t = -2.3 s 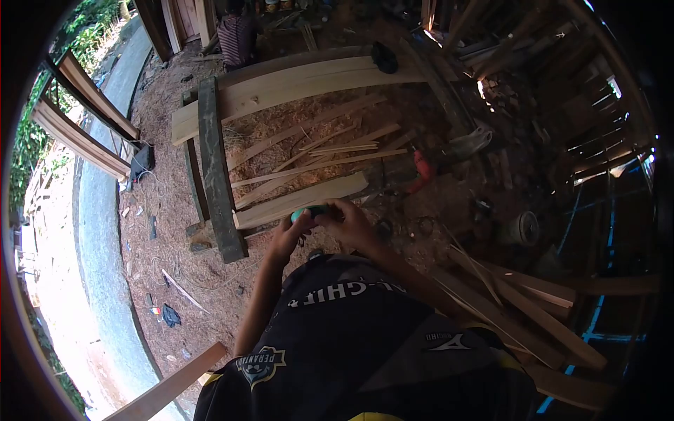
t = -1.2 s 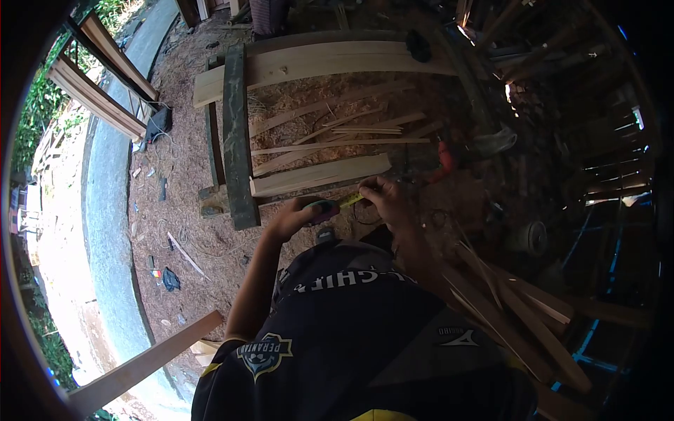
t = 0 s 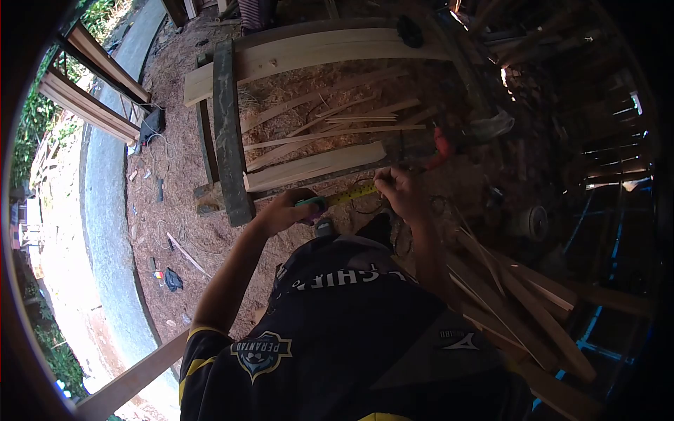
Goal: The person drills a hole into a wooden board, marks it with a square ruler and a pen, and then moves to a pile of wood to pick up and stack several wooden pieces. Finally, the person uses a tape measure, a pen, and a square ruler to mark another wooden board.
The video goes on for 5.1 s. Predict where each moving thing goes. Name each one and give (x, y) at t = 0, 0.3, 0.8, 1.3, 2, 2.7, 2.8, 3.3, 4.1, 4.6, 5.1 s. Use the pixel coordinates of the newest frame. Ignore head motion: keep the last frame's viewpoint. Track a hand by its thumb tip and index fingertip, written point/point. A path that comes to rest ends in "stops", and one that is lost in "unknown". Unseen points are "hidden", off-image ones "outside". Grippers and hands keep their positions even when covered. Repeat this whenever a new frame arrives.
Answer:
teal and pink tape measure: (312, 207) (319, 205) (320, 200) (336, 198) (400, 183) (439, 191) (440, 191) (422, 188) (360, 148) (359, 151) (359, 158)
black pen: hidden hidden hidden hidden (399, 148) (399, 148) (399, 148) (399, 148) (399, 148) (419, 150) (395, 131)
notched pale wooden board: (315, 166) (315, 166) (315, 166) (315, 166) (315, 166) (315, 166) (315, 166) (315, 166) (315, 166) (326, 171) (327, 174)
left hand: (316, 207)/(321, 204) (325, 209)/(325, 205) (326, 202)/(327, 198) (345, 201)/(342, 198) (410, 189)/(401, 183) (446, 192)/(437, 192) (444, 194)/(434, 190) (424, 203)/(420, 177) (362, 155)/(362, 140) (364, 159)/(362, 144) (362, 162)/(363, 150)
right hand: (377, 181)/(376, 181) (377, 187)/(371, 186) (376, 178)/(380, 180) (400, 179)/(402, 179) (452, 164)/(454, 162) (479, 172)/(479, 169) (482, 175)/(483, 170) (466, 175)/(465, 174) (398, 150)/(404, 150) (418, 139)/(417, 143) (402, 136)/(399, 134)

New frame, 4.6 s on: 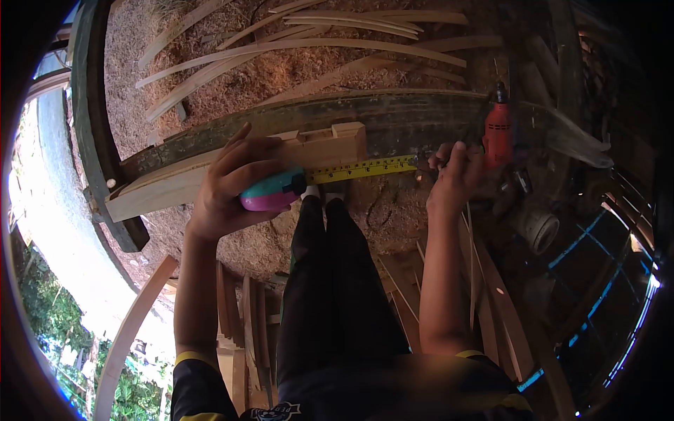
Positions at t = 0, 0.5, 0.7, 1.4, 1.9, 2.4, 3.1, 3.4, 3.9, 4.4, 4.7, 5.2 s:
teal and pink tape measure: (273, 189) (273, 207) (270, 208) (271, 200) (275, 205) (270, 203) (272, 202) (272, 201) stops
black pen: (451, 154) (407, 109) (419, 108) (420, 110) (404, 106) (404, 107) (409, 107) (408, 106) (465, 131) (416, 148) (422, 155) (411, 142)
left hand: (286, 209)/(284, 166) (283, 211)/(285, 186) (283, 212)/(281, 187) (285, 210)/(284, 178) (300, 221)/(286, 182) (291, 220)/(284, 184) (295, 218)/(288, 180) (294, 216)/(288, 180) (289, 206)/(288, 180) (288, 206)/(286, 179) (287, 205)/(285, 176) (286, 205)/(282, 175)
right hand: (460, 143)/(453, 145) (424, 154)/(417, 135) (418, 156)/(414, 136) (407, 159)/(406, 144) (398, 153)/(400, 140) (396, 154)/(396, 142) (403, 154)/(402, 141) (404, 153)/(403, 141) (435, 137)/(427, 131) (383, 144)/(377, 139) (374, 146)/(367, 136) (358, 142)/(356, 138)

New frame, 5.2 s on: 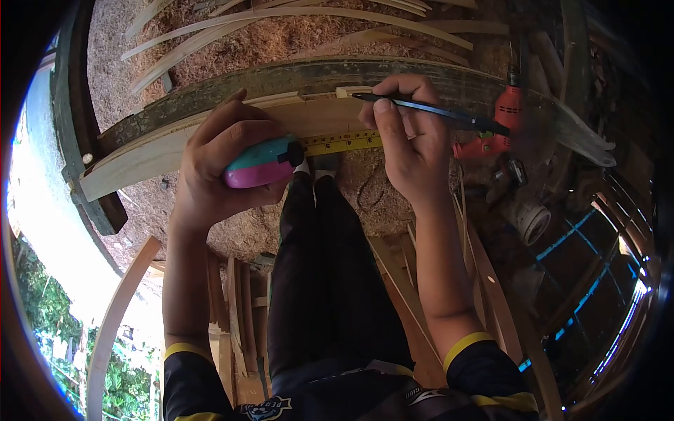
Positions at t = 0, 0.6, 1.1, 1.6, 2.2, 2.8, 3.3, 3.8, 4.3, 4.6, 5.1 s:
teal and pink tape measure: (263, 162) (266, 162) (262, 159) (266, 161) (266, 162) (267, 173) (266, 182) (252, 116) (252, 129) (259, 144) (257, 135)
black pen: (432, 109) (432, 103) (429, 106) (430, 106) (428, 105) (426, 117) (426, 118) (445, 73) (437, 97) (429, 111) (428, 98)
left hand: (282, 173)/(281, 134) (287, 172)/(285, 134) (283, 173)/(280, 131) (287, 171)/(283, 132) (286, 171)/(285, 133) (287, 181)/(287, 146) (289, 186)/(288, 153) (278, 133)/(260, 85) (280, 141)/(255, 93) (288, 152)/(270, 110) (285, 139)/(269, 99)
right hand: (378, 100)/(375, 96) (372, 96)/(369, 96) (368, 99)/(365, 95) (367, 101)/(366, 96) (367, 100)/(367, 97) (369, 110)/(370, 104) (373, 113)/(370, 105) (375, 61)/(375, 61) (371, 80)/(368, 73) (370, 93)/(370, 86) (369, 82)/(366, 75)

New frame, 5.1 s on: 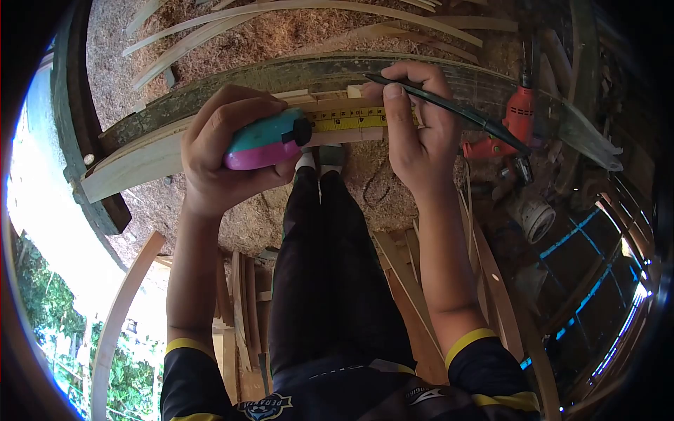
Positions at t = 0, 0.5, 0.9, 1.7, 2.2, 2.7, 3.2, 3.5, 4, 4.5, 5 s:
black pen: (448, 104) (451, 108) (450, 107) (447, 101) (452, 95) (439, 90) (436, 89) (435, 90) (434, 87) (435, 86) (441, 86)
right hand: (386, 85)/(383, 77) (388, 87)/(385, 79) (386, 88)/(383, 81) (377, 86)/(376, 82) (379, 85)/(379, 87) (359, 101)/(365, 99) (358, 101)/(362, 100) (357, 101)/(363, 101) (359, 98)/(365, 98) (359, 99)/(366, 99) (366, 96)/(372, 97)

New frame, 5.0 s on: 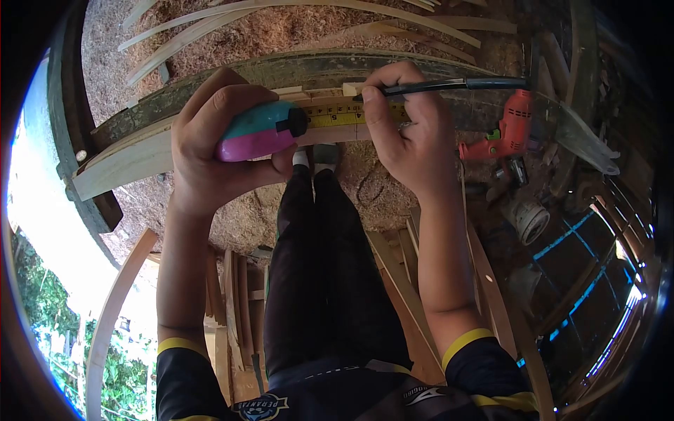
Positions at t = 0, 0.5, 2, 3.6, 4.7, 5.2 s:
black pen: (440, 84) (442, 82) (444, 81) (431, 85) (422, 78) (421, 76)
right hand: (362, 93)/(368, 94) (364, 92)/(372, 95) (368, 89)/(377, 94) (344, 95)/(354, 93) (343, 90)/(348, 94) (341, 94)/(349, 96)

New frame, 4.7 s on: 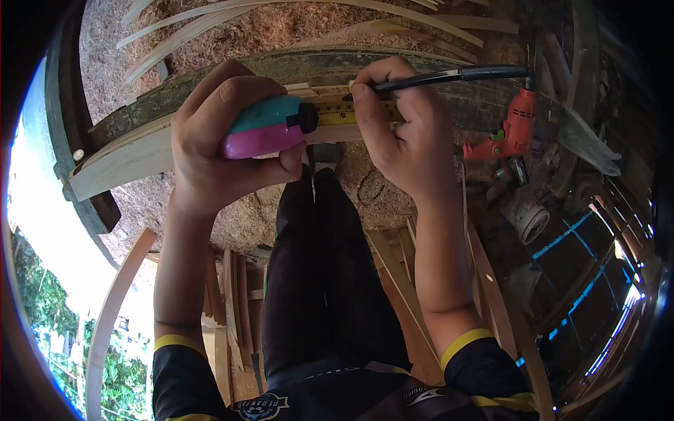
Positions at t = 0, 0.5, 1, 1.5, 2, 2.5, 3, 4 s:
teal and pink tape measure: hidden (268, 127) (267, 127) (267, 128) (268, 128) (267, 128) (270, 144) (273, 171)
black pen: (436, 77) (435, 75) (436, 75) (435, 71) (435, 72) (434, 70) (463, 96) (462, 124)
right hand: (355, 88)/(359, 92) (352, 91)/(361, 94) (352, 92)/(360, 93) (354, 85)/(359, 89) (354, 85)/(358, 88) (354, 82)/(359, 87) (385, 84)/(384, 88) (388, 110)/(387, 113)

